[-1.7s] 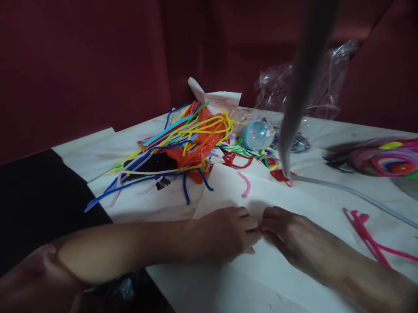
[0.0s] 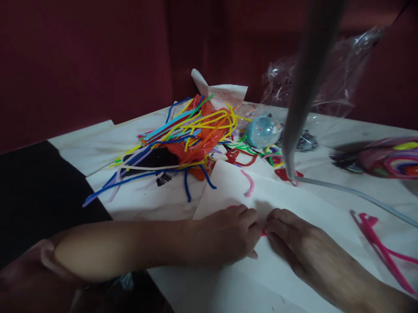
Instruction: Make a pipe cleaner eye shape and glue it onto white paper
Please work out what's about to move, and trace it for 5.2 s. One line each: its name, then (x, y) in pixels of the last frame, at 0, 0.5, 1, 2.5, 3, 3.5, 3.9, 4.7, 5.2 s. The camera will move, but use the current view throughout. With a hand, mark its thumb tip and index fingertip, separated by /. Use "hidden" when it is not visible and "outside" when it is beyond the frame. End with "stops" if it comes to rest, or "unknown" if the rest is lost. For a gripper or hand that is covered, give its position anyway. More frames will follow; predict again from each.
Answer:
pink multicolored pipe cleaner eye: (256, 228) (257, 229) (258, 230) (244, 222) (249, 225) (252, 223) (250, 226) (249, 228) (252, 229)
left hand: (258, 257)/(254, 236) (258, 258)/(254, 237) (257, 255)/(254, 237) (239, 257)/(237, 206) (252, 278)/(254, 217) (257, 280)/(261, 235) (253, 258)/(254, 239) (251, 271)/(253, 239) (252, 272)/(250, 238)
right hand: (275, 231)/(264, 239) (277, 235)/(265, 241) (291, 259)/(267, 241) (261, 272)/(256, 255) unknown

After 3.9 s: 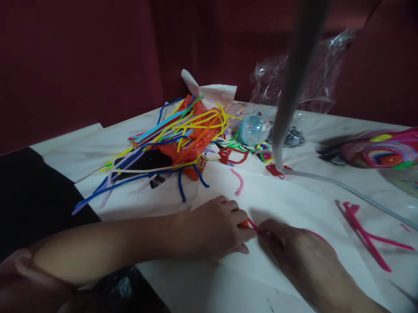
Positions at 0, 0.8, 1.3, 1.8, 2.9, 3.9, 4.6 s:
left hand: (247, 253)/(248, 235) (246, 266)/(247, 235) (247, 267)/(244, 234) (237, 238)/(246, 230) (240, 240)/(248, 236) (232, 233)/(247, 219) (257, 269)/(255, 232)
right hand: (268, 232)/(262, 241) (261, 231)/(263, 245) (270, 250)/(256, 238) (281, 253)/(257, 234) (271, 237)/(258, 233) (256, 267)/(256, 248) (260, 269)/(264, 264)

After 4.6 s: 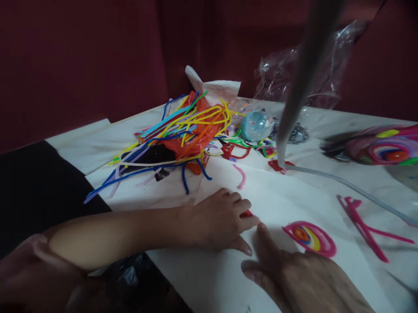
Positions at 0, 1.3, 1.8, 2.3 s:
left hand: (256, 255)/(255, 222) (248, 236)/(251, 220) (225, 191)/(238, 188) (241, 227)/(251, 225)
right hand: (259, 255)/(262, 251) (261, 256)/(264, 250) (265, 253)/(259, 243) unknown

